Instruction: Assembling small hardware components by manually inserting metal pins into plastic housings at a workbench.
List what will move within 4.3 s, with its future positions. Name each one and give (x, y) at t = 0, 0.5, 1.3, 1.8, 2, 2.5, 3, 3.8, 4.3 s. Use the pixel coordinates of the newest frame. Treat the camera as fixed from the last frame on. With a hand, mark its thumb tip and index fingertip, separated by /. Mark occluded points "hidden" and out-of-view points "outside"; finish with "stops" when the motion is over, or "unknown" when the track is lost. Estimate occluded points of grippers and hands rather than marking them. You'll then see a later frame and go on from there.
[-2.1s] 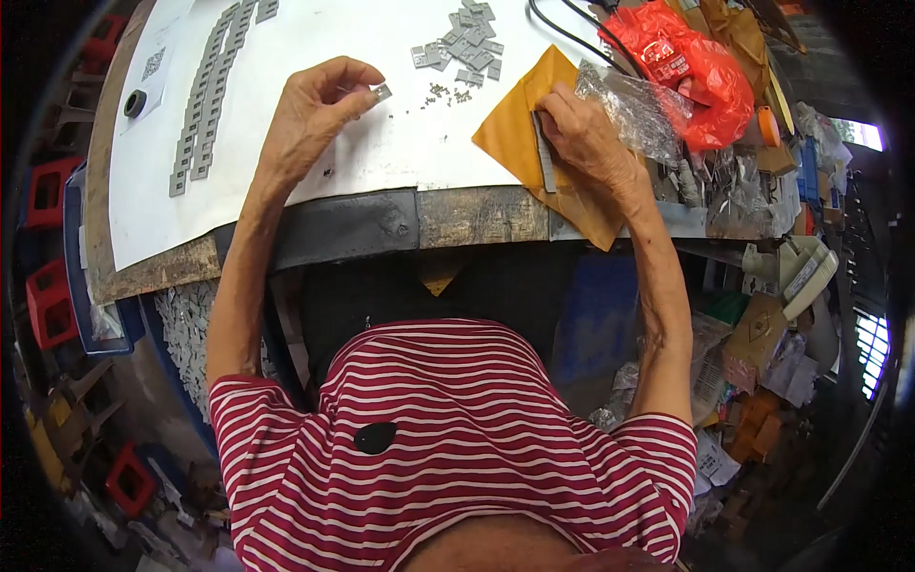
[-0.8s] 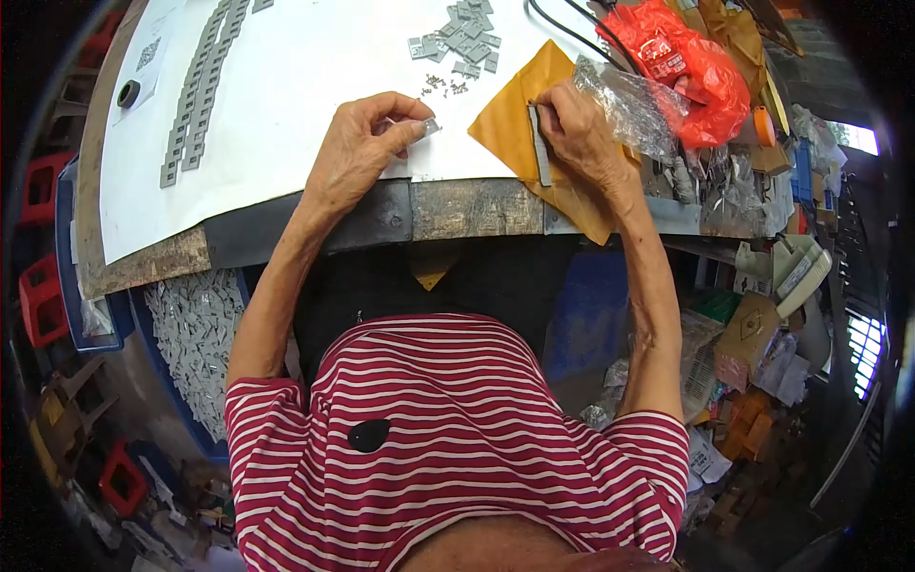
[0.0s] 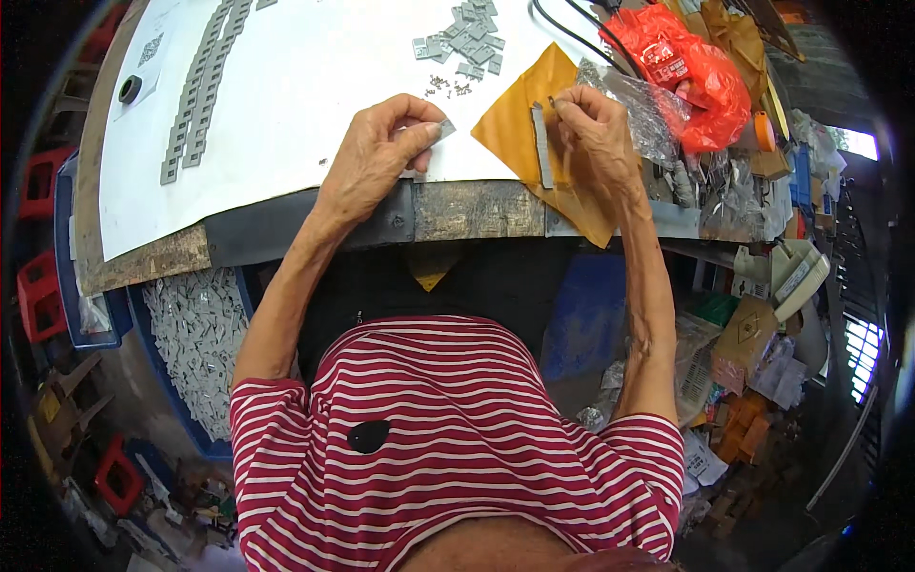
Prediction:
small grey plastic housing: (445, 129) (472, 144) (473, 152) (465, 156) (466, 160) (465, 167) (467, 165) (472, 156) (419, 108)
tiny metal pin: (552, 100) (509, 132) (485, 147) (478, 150) hidden hidden hidden hidden hidden
left hand: (440, 129)/(444, 125) (463, 137)/(469, 142) (461, 144)/(470, 142) (456, 145)/(470, 143) (457, 146)/(468, 145) (460, 155)/(470, 150) (464, 154)/(472, 150) (468, 152)/(471, 144) (433, 113)/(430, 96)
right hand: (560, 104)/(558, 111) (518, 130)/(516, 137) (489, 145)/(495, 155) (486, 146)/(484, 146) (487, 148)/(483, 147) (486, 159)/(482, 154) (484, 157)/(483, 154) (484, 147)/(485, 147) (498, 110)/(489, 118)

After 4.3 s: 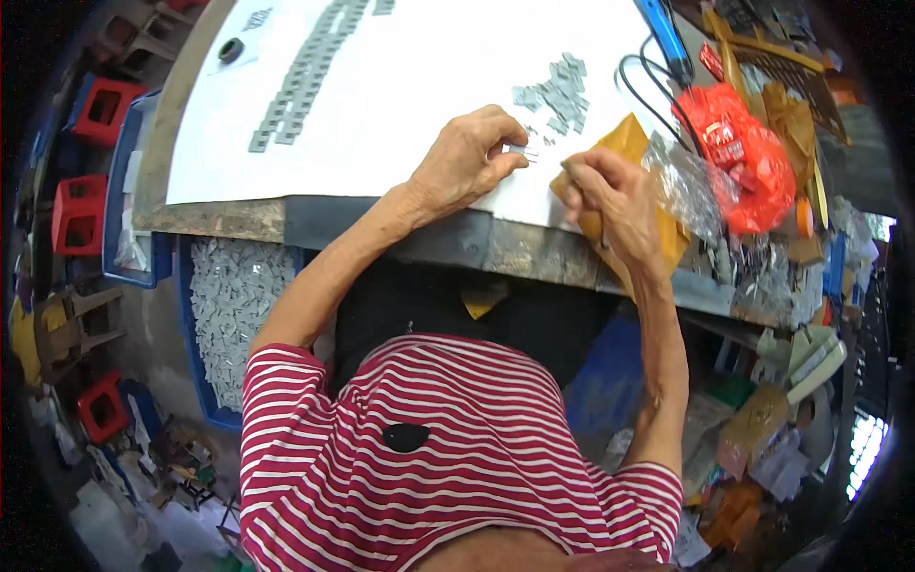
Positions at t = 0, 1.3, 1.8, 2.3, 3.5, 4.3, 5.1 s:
small grey plastic housing: (516, 152) hidden (385, 16) (385, 16) (385, 16) (385, 16) hidden
small grey plastic housing: hidden hidden (520, 97) (515, 92) (486, 109) (498, 151) (528, 183)
left hand: (523, 158)/(523, 142) (385, 29)/(387, 24) (439, 42)/(445, 34) (510, 97)/(509, 80) (492, 112)/(491, 98) (504, 160)/(510, 140) (527, 185)/(533, 170)
right hand: (580, 168)/(570, 173) (669, 278)/(662, 268) (667, 267)/(659, 259) (649, 211)/(641, 206) (620, 170)/(623, 171) (646, 173)/(642, 168) (642, 173)/(640, 170)

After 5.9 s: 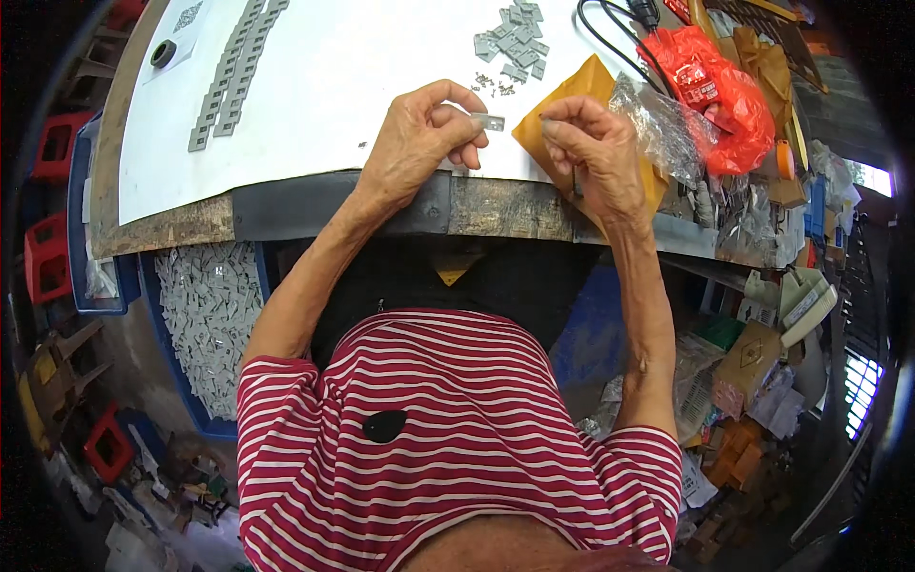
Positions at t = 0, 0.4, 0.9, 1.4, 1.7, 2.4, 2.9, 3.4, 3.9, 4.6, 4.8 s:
small grey plastic housing: (488, 123) (487, 128) (484, 134) (478, 135) (471, 128) (478, 135) (475, 140) (470, 134) (472, 129) (334, 24) (329, 24)
tiny metal pin: (542, 119) (513, 119) (511, 130) (507, 129) (504, 123) (495, 133) hidden hidden hidden hidden hidden
left hand: (479, 123)/(484, 117) (481, 129)/(488, 120) (474, 134)/(479, 125) (472, 134)/(478, 121) (467, 132)/(472, 122) (470, 132)/(474, 127) (472, 137)/(477, 132) (467, 130)/(469, 124) (473, 135)/(472, 125) (341, 31)/(334, 22) (332, 29)/(325, 20)
right hand: (549, 126)/(543, 116) (525, 123)/(519, 116) (522, 128)/(513, 118) (519, 124)/(512, 121) (513, 127)/(508, 123) (503, 134)/(503, 127) (499, 140)/(499, 130) (499, 133)/(491, 134) (496, 138)/(494, 128) (541, 163)/(536, 143) (570, 183)/(563, 164)

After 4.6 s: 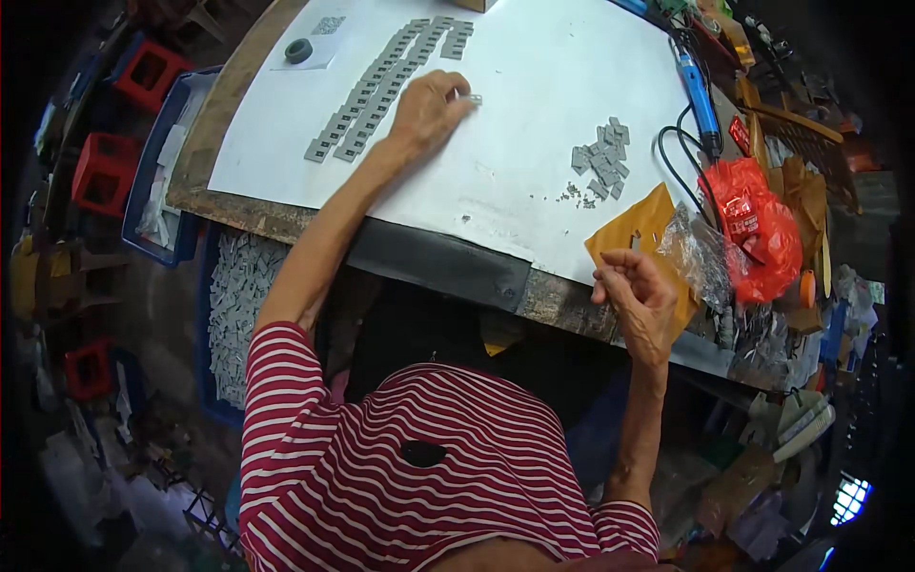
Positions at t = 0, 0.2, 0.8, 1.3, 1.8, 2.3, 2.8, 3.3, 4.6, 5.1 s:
small grey plastic housing: (470, 100) (464, 96) (463, 84) (453, 62) (458, 63) (458, 63) (458, 63) (458, 63) hidden hidden
small grey plastic housing: (580, 159) (580, 159) (580, 159) (580, 159) (580, 159) (580, 151) (574, 167) (583, 238) (585, 250) (584, 263)
left hand: (469, 105)/(464, 94) (460, 99)/(454, 87) (457, 87)/(455, 78) (445, 63)/(447, 58) (511, 103)/(517, 95) (576, 158)/(574, 138) (569, 166)/(562, 162) (571, 238)/(573, 226) (583, 254)/(595, 239) (580, 262)/(588, 251)
right hand: (606, 273)/(605, 255) (623, 294)/(621, 278) (664, 334)/(664, 317) (666, 350)/(667, 334) (671, 318)/(669, 307) (670, 278)/(664, 270) (660, 238)/(660, 238) (659, 239)/(662, 243) (596, 259)/(595, 248) (600, 263)/(602, 252)

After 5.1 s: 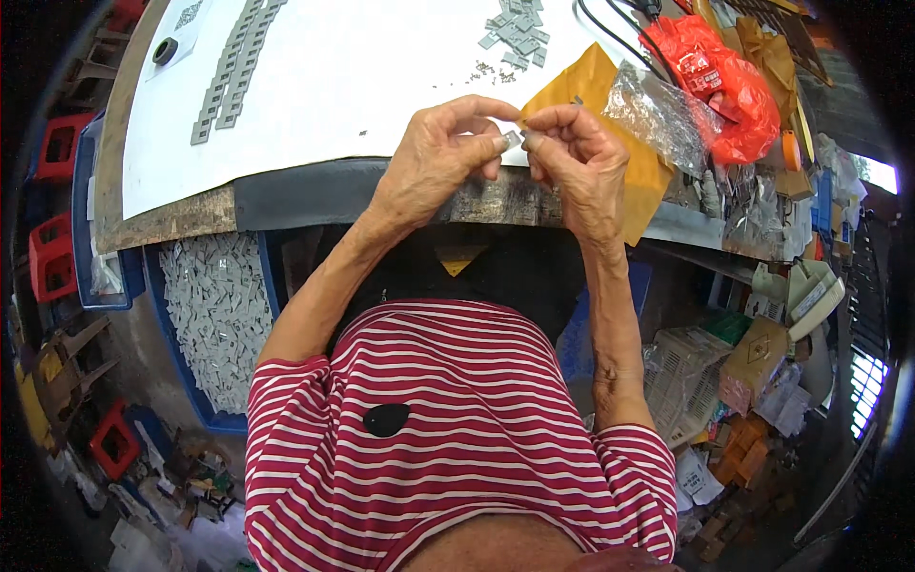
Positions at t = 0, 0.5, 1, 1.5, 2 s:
small grey plastic housing: (510, 140) (500, 153) (496, 155) (503, 148) (480, 125)
tiny metal pin: (522, 133) (510, 149) hidden hidden hidden
left hand: (506, 141)/(515, 128) (496, 137)/(503, 127) (495, 140)/(502, 130) (494, 154)/(503, 134) (473, 130)/(480, 109)
right hand: (533, 137)/(532, 124) (516, 152)/(519, 137) (512, 156)/(512, 147) (521, 146)/(523, 143) (505, 122)/(501, 119)

